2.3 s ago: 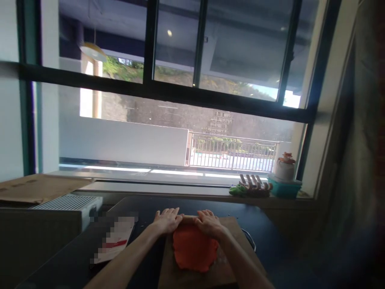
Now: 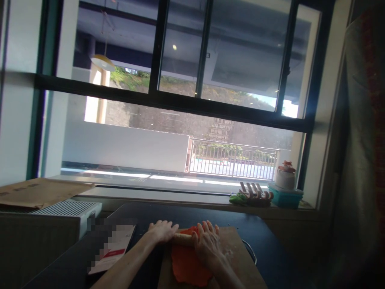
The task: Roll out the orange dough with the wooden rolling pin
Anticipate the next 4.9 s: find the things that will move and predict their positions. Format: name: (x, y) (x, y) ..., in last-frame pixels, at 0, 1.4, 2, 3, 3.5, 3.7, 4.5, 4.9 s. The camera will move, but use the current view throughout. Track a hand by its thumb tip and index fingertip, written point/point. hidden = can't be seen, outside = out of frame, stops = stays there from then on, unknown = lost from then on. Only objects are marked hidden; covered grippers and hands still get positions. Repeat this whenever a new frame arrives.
wooden rolling pin: (183, 239) (177, 254) (185, 242) (189, 236) (189, 235) (192, 232) (191, 229) (192, 228)
left hand: (174, 233)/(177, 230) (167, 239)/(165, 229) (176, 224)/(176, 227) (182, 222)/(180, 225) (181, 227)/(180, 223) (184, 221)/(181, 225) (181, 225)/(180, 220) (185, 221)/(183, 219)
right hand: (194, 232)/(197, 227) (189, 258)/(192, 243) (198, 231)/(198, 230) (200, 228)/(199, 232) (202, 226)/(201, 230) (205, 220)/(203, 223) (206, 220)/(204, 225) (202, 225)/(202, 232)

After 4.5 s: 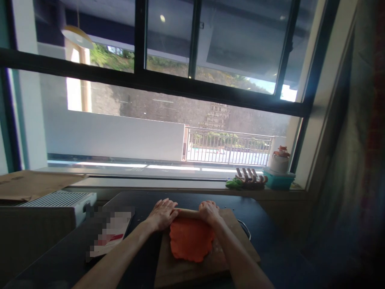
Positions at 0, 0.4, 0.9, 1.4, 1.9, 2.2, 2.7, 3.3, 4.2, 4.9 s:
left hand: (178, 211)/(177, 206) (182, 206)/(180, 205) (182, 208)/(179, 209) (184, 203)/(180, 205) (183, 204)/(182, 205) (182, 206)/(179, 210) (183, 207)/(180, 213) (181, 215)/(176, 214) (182, 214)/(178, 217) (177, 211)/(179, 209)
right hand: (202, 204)/(200, 209) (199, 209)/(199, 216) (200, 206)/(200, 212) (202, 204)/(201, 210) (202, 201)/(202, 207) (200, 208)/(199, 213) (197, 212)/(197, 214) (196, 218)/(193, 220) (193, 210)/(194, 218) (193, 206)/(195, 214)

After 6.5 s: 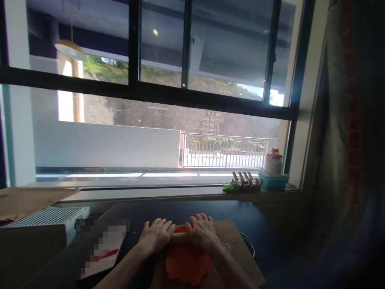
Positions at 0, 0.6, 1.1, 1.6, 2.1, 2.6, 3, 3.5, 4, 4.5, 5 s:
wooden rolling pin: (180, 238) (178, 246) (180, 236) (180, 238) (182, 231) (181, 230) (182, 229) (181, 227) (182, 227) (182, 225) (183, 224)
left hand: (170, 229)/(173, 226) (170, 238)/(172, 230) (174, 224)/(174, 227) (173, 227)/(174, 228) (175, 220)/(172, 227) (175, 219)/(172, 228) (176, 217)/(172, 227) (174, 215)/(173, 224) (177, 217)/(173, 226) (178, 216)/(175, 224) (177, 212)/(175, 217)
right hand: (187, 223)/(189, 221) (187, 234)/(189, 228) (188, 222)/(190, 227) (189, 225)/(190, 229) (191, 217)/(192, 219) (190, 217)/(191, 224) (191, 213)/(192, 221) (190, 215)/(192, 222) (190, 214)/(192, 222) (190, 212)/(192, 220) (191, 212)/(193, 219)

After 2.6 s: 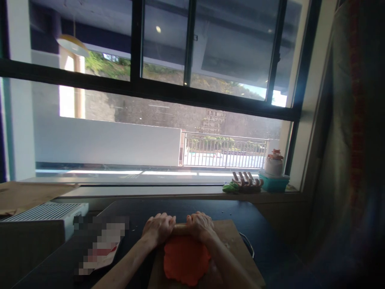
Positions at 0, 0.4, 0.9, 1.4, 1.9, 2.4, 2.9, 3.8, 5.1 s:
wooden rolling pin: (180, 230) (181, 229) (180, 226) (182, 226) (182, 225) (182, 223) (180, 236) (172, 250) (201, 247)
left hand: (175, 218)/(171, 227) (175, 216)/(172, 226) (174, 214)/(172, 223) (177, 216)/(173, 225) (178, 215)/(174, 224) (177, 211)/(174, 216) (171, 240)/(174, 228) (154, 255)/(159, 248) (198, 236)/(191, 225)
right hand: (189, 216)/(191, 224) (191, 213)/(192, 221) (189, 214)/(191, 221) (190, 214)/(191, 222) (190, 211)/(192, 220) (191, 211)/(193, 219) (190, 240)/(189, 228) (192, 244)/(189, 248) (203, 212)/(198, 211)

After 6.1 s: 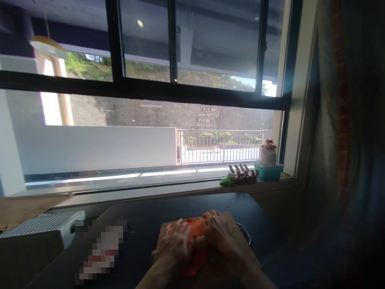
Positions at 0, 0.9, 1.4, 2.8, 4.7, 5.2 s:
wooden rolling pin: (197, 243) (188, 228) (189, 227) (192, 220) hidden hidden
left hand: (192, 236)/(189, 227) (183, 219)/(183, 221) (183, 217)/(183, 223) (185, 211)/(183, 217) unknown
right hand: (205, 219)/(202, 221) (195, 213)/(197, 213) (196, 210)/(198, 213) (200, 206)/(199, 211) unknown

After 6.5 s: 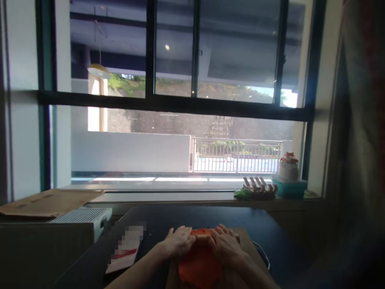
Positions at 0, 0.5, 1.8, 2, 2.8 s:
left hand: (195, 234)/(194, 230) (199, 222)/(200, 222) (203, 224)/(198, 224) (202, 222)/(196, 220) (201, 224)/(197, 218)
right hand: (209, 232)/(209, 230) (208, 218)/(210, 222) (209, 222)/(211, 225) (209, 220)/(210, 221) (209, 222)/(210, 222)

